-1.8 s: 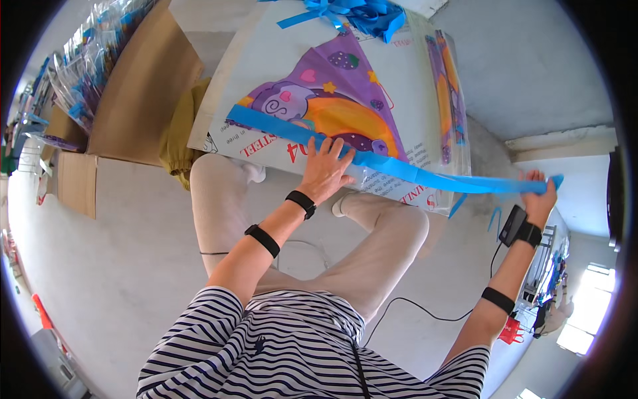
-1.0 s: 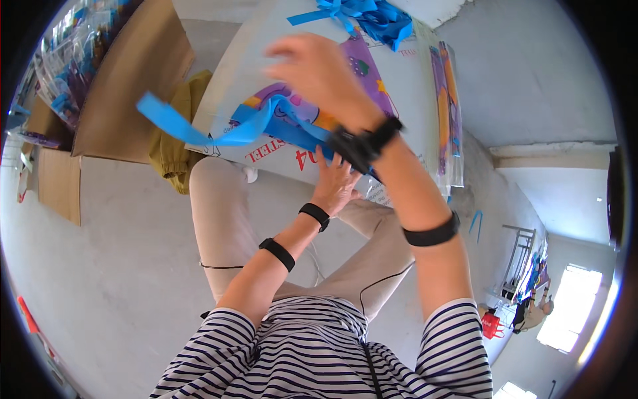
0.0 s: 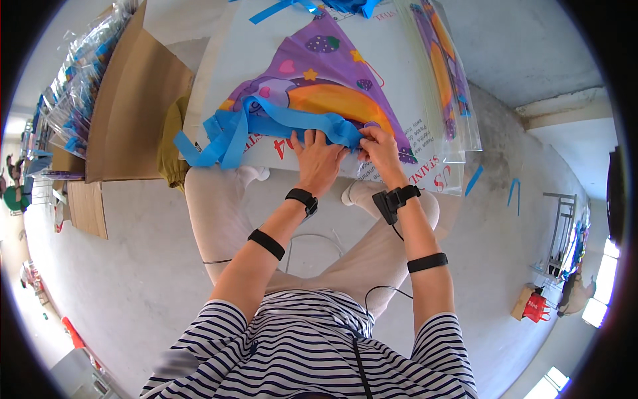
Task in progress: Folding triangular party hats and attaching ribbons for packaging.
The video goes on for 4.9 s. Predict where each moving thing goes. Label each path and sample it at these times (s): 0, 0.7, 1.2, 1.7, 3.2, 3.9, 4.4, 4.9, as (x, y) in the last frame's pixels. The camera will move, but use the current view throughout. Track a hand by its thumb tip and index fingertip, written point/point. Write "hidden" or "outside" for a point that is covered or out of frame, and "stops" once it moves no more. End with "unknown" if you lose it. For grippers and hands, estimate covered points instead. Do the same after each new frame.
long blue ribbon: (279, 122) (275, 120) (274, 120) (274, 120) (302, 142) (274, 139) (279, 146) (292, 141)
left hand: (345, 152)/(343, 145) (347, 154)/(348, 141) (344, 153)/(344, 136) (315, 156)/(315, 140) (315, 147)/(308, 138) (183, 163)/(181, 157) (206, 153)/(205, 143) (289, 149)/(278, 145)

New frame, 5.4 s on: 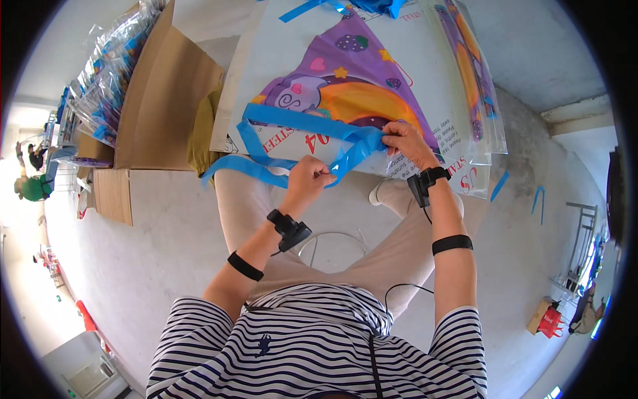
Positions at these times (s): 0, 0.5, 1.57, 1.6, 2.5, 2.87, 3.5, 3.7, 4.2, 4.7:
left hand: (333, 181)/(327, 176) (336, 174)/(330, 176) (254, 115)/(244, 111) (255, 115)/(245, 111) (257, 111)/(261, 107) (266, 116)/(263, 112) (271, 118)/(264, 109) (273, 118)/(264, 111) (277, 116)/(268, 113) (240, 127)/(239, 126)
right hand: (382, 138)/(382, 138) (382, 138)/(381, 138) (382, 141)/(386, 145) (383, 142)/(386, 145) (382, 139)/(385, 142) (381, 136)/(385, 136) (387, 138)/(386, 133) (388, 135)/(385, 127) (274, 137)/(270, 107) (276, 146)/(269, 118)

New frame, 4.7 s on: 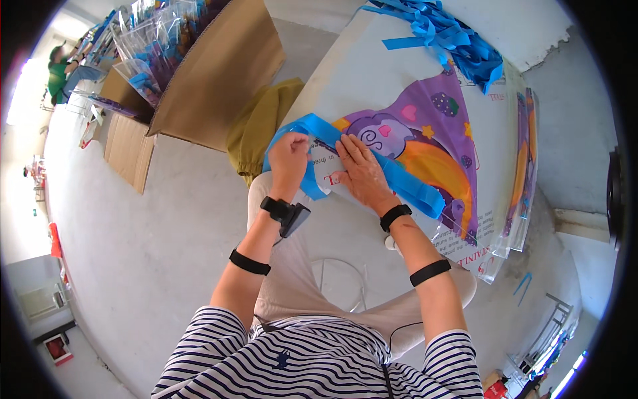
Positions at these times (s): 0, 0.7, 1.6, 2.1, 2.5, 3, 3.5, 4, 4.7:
long blue ribbon: (384, 169) (383, 169) (382, 167) (383, 167) (382, 165) (327, 128) (288, 127) (374, 156) (386, 161)
left hand: (307, 141)/(305, 140) (315, 130)/(307, 129) (319, 130)/(318, 127) (329, 152)/(329, 144) (337, 151)/(336, 138) (358, 153)/(348, 142) (371, 151)/(348, 128) (373, 153)/(355, 137) (362, 153)/(342, 141)

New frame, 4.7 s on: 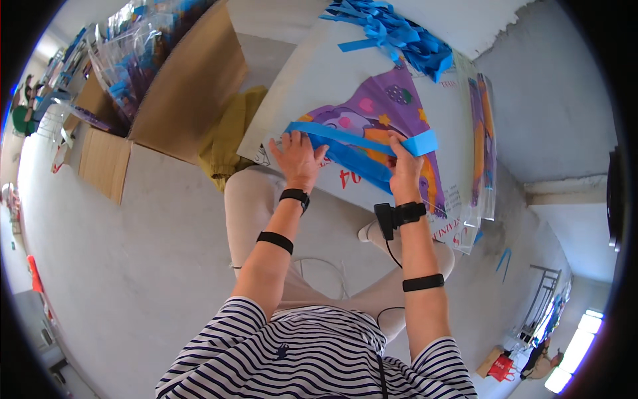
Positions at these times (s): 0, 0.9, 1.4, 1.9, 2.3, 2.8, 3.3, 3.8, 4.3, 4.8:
right hand: (392, 135)/(391, 134) (394, 188)/(398, 176) (396, 184)/(402, 179) (403, 178)/(406, 175) (403, 181)/(407, 173) (404, 182)/(406, 168) (388, 184)/(382, 174) (383, 183)/(377, 170) (386, 186)/(381, 173) (382, 191)/(377, 175)

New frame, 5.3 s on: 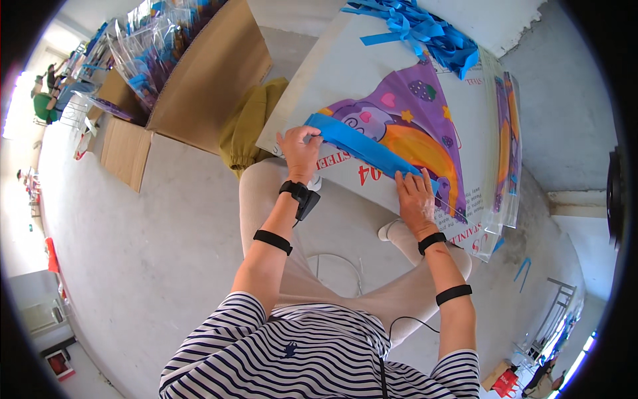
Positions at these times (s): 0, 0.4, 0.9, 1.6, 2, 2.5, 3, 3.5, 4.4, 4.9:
left hand: (320, 137)/(318, 136) (319, 131)/(315, 130) (311, 125)/(309, 112) (322, 143)/(316, 146) (320, 122)/(314, 119) (312, 122)/(315, 114) (312, 123)/(315, 119) (308, 123)/(310, 122) (313, 125)/(314, 124) (308, 132)/(314, 131)

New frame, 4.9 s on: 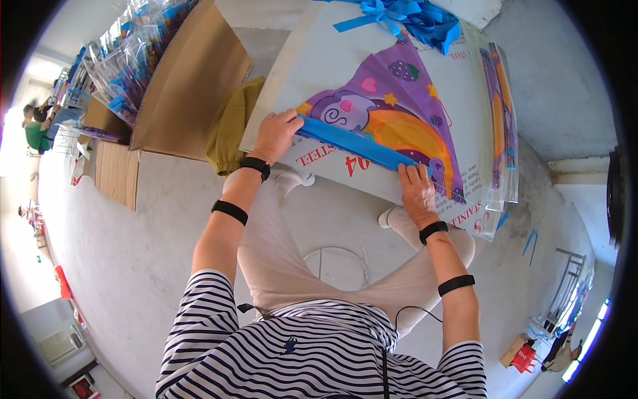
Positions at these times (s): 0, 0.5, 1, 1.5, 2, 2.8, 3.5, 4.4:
long blue ribbon: (359, 144) (357, 145) (359, 146) (358, 144) (359, 145) (354, 142) (358, 145) (352, 160)
purple cartoon-print triangular fabric: (390, 109) (390, 109) (390, 109) (390, 109) (390, 109) (390, 109) (390, 109) (392, 125)
left hand: (291, 127)/(296, 126) (287, 132)/(290, 131) (293, 133)/(297, 126) (300, 134)/(301, 129) (298, 133)/(298, 131) (291, 125)/(283, 122) (289, 127)/(296, 125) (300, 166)/(301, 134)
right hand: (405, 180)/(402, 165) (403, 177)/(402, 167) (404, 178)/(402, 168) (406, 178)/(405, 167) (405, 179)/(405, 166) (403, 177)/(402, 162) (399, 176)/(400, 165) (382, 200)/(388, 188)

